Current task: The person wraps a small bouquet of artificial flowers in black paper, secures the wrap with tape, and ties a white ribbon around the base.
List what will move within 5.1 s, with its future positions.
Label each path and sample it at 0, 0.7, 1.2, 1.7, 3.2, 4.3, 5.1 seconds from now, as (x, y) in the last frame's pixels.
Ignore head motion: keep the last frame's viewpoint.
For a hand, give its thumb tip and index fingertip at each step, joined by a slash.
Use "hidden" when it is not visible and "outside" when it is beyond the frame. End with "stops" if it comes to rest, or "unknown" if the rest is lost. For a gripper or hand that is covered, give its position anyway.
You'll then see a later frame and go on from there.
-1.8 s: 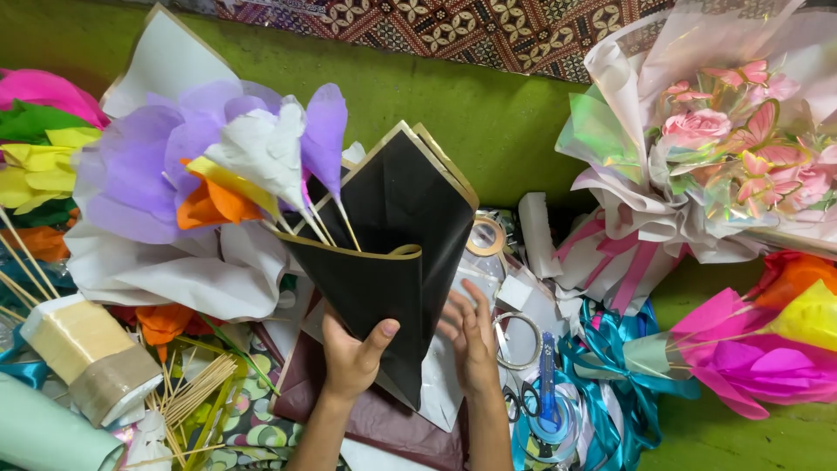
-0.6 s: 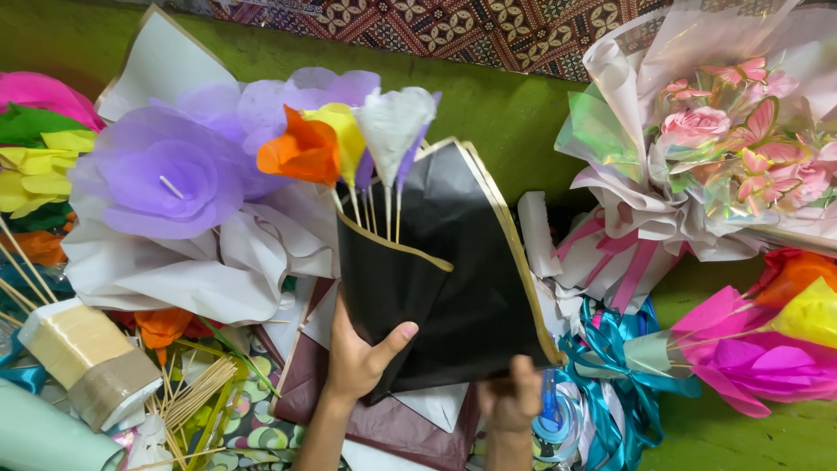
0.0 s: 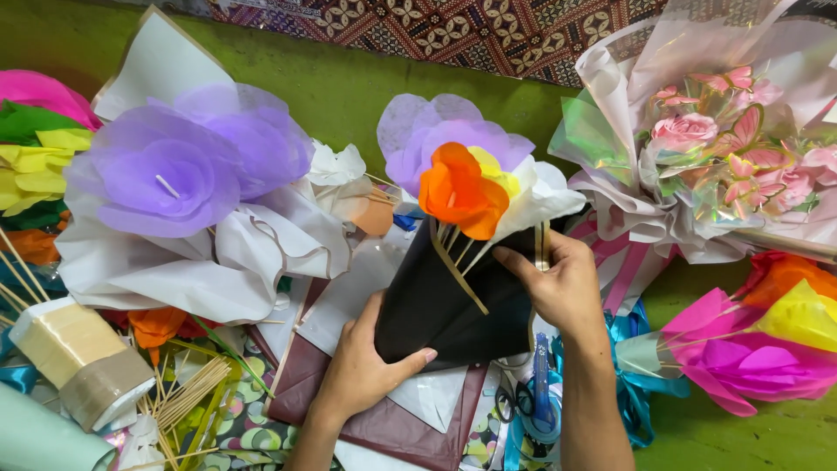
flower bouquet in black gold-edged paper: (464, 242) (415, 235) (383, 210) (400, 212) (508, 218) (539, 207) (540, 202)
left hand: (433, 349)/(400, 293) (410, 335)/(377, 278) (409, 302)/(350, 281) (424, 303)/(366, 279) (412, 372)/(401, 370) (378, 367)/(389, 366) (432, 373)/(410, 307)
right hand: (497, 252)/(505, 252) (497, 319)/(496, 282) (477, 326)/(518, 278) (423, 340)/(458, 314) (439, 307)/(462, 269) (441, 312)/(481, 267) (434, 317)/(471, 272)

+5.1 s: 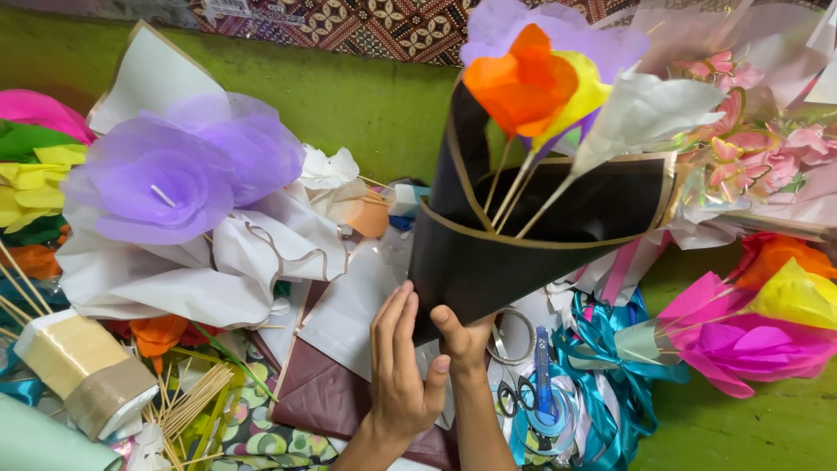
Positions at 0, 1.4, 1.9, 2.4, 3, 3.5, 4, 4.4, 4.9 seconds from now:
flower bouquet in black gold-edged paper: (536, 190) (420, 201) (421, 210) (419, 220) (420, 214) (412, 214) (395, 218) (390, 222) (396, 210)
left hand: (439, 359)/(414, 297) (453, 318)/(401, 276) (451, 323)/(397, 274) (438, 323)/(403, 281) (435, 323)/(391, 290) (432, 325)/(382, 284) (429, 341)/(391, 291) (412, 330)/(382, 286) (426, 312)/(378, 282)
right hand: (439, 307)/(473, 263) (477, 283)/(484, 240) (464, 234)/(470, 237) (462, 239)/(479, 250) (428, 263)/(476, 272) (440, 256)/(459, 265) (497, 306)/(451, 272) (491, 287)/(495, 257) (480, 349)/(439, 311)

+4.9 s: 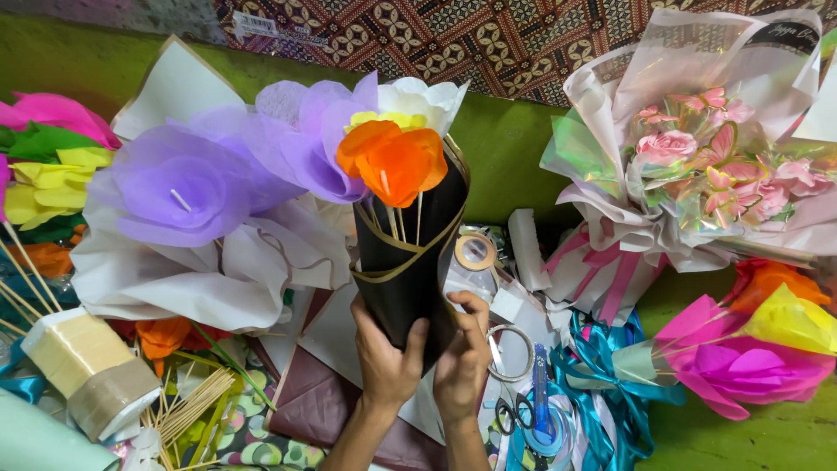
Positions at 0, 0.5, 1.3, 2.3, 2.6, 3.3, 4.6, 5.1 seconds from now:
flower bouquet in black gold-edged paper: (399, 220) (422, 233) (389, 266) (413, 225) (410, 221) (423, 254) (499, 221) (517, 221)
left hand: (424, 319)/(378, 289) (382, 337)/(397, 282) (413, 361)/(410, 290) (406, 246)/(380, 203) (409, 228)/(389, 208) (431, 259)/(421, 208) (421, 346)/(420, 327) (402, 341)/(411, 342)
right hand: (475, 355)/(437, 318) (387, 336)/(428, 294) (391, 401)/(385, 334) (380, 350)/(402, 312) (380, 346)/(403, 313) (385, 346)/(407, 309) (419, 318)/(444, 292) (418, 316)/(450, 289)

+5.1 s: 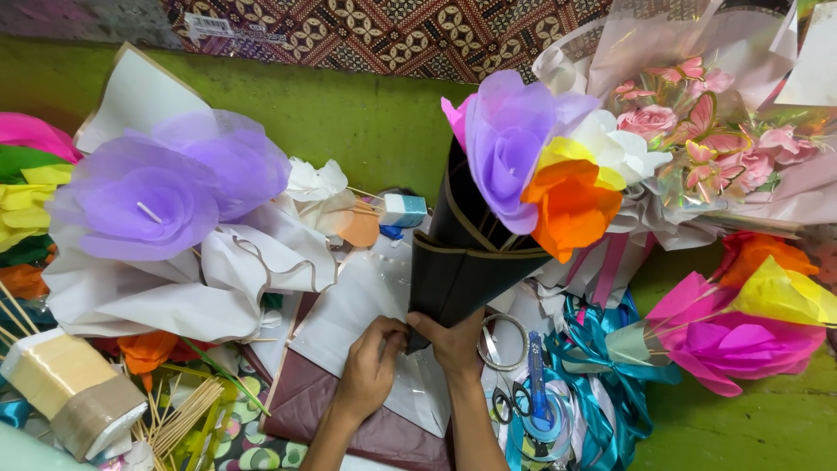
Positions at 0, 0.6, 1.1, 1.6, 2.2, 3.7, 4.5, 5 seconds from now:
flower bouquet in black gold-edged paper: (504, 207) (453, 208) (416, 226) (403, 211) (415, 199) (379, 171) (402, 199) (423, 190)
left hand: (395, 335)/(404, 335) (428, 330)/(429, 263) (437, 315)/(413, 265) (415, 292)/(386, 267) (401, 300)/(381, 258) (411, 296)/(415, 279) (382, 288)/(377, 244) (418, 302)/(373, 263)
right hand: (409, 309)/(441, 280) (420, 336)/(466, 256) (432, 315)/(454, 280) (434, 309)/(443, 287) (425, 311)/(438, 279) (409, 356)/(424, 280) (382, 326)/(412, 272) (382, 302)/(418, 274)

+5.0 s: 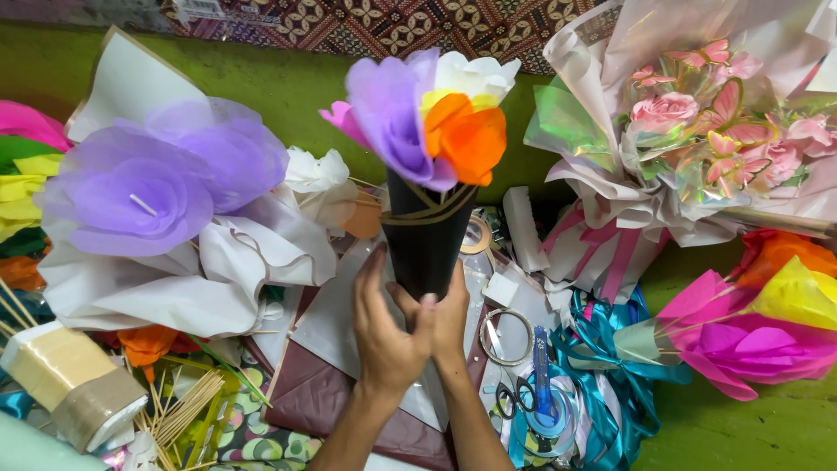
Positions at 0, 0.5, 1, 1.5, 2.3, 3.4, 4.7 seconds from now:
flower bouquet in black gold-edged paper: (428, 177) (378, 172) (353, 174) (355, 175) (393, 178) (462, 190) (399, 208)
left hand: (421, 291)/(376, 252) (432, 264)/(379, 222) (414, 250)/(366, 221) (417, 250)/(369, 223) (419, 271)/(396, 236) (428, 298)/(423, 267) (449, 331)/(464, 303)
right hand: (385, 291)/(422, 263) (379, 317)/(408, 271) (378, 328)/(394, 332) (387, 360)/(387, 321) (385, 316)/(399, 287) (437, 334)/(421, 262) (433, 374)/(427, 339)

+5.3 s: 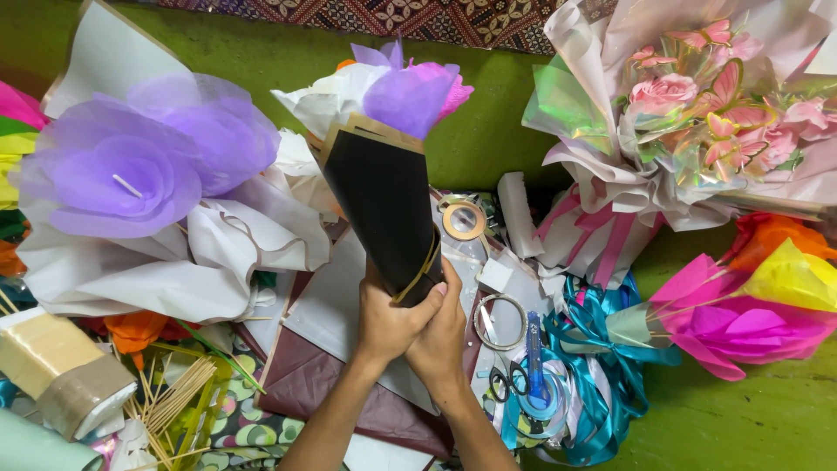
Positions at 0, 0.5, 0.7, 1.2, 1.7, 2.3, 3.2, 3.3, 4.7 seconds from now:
flower bouquet in black gold-edged paper: (386, 177) (362, 207) (361, 212) (431, 188) (425, 185) (420, 196) (365, 147) (373, 144) (413, 130)
white tape roll: (500, 322) (500, 322) (500, 322) (499, 326) (482, 322) (463, 314) (464, 248) (461, 245) (453, 256)
left hand: (439, 283)/(406, 243) (403, 321)/(429, 260) (406, 329)/(430, 300) (450, 283)/(446, 271) (439, 266)/(452, 261) (432, 314)/(445, 290) (433, 276)/(431, 246) (436, 274)/(435, 241) (437, 246)/(436, 223)
right hand: (392, 313)/(446, 256) (393, 317)/(405, 276) (398, 330)/(390, 284) (464, 336)/(481, 318) (490, 340)/(484, 334) (500, 308)/(489, 318) (492, 224)/(464, 241) (491, 221)/(467, 240) (443, 225)/(438, 173)

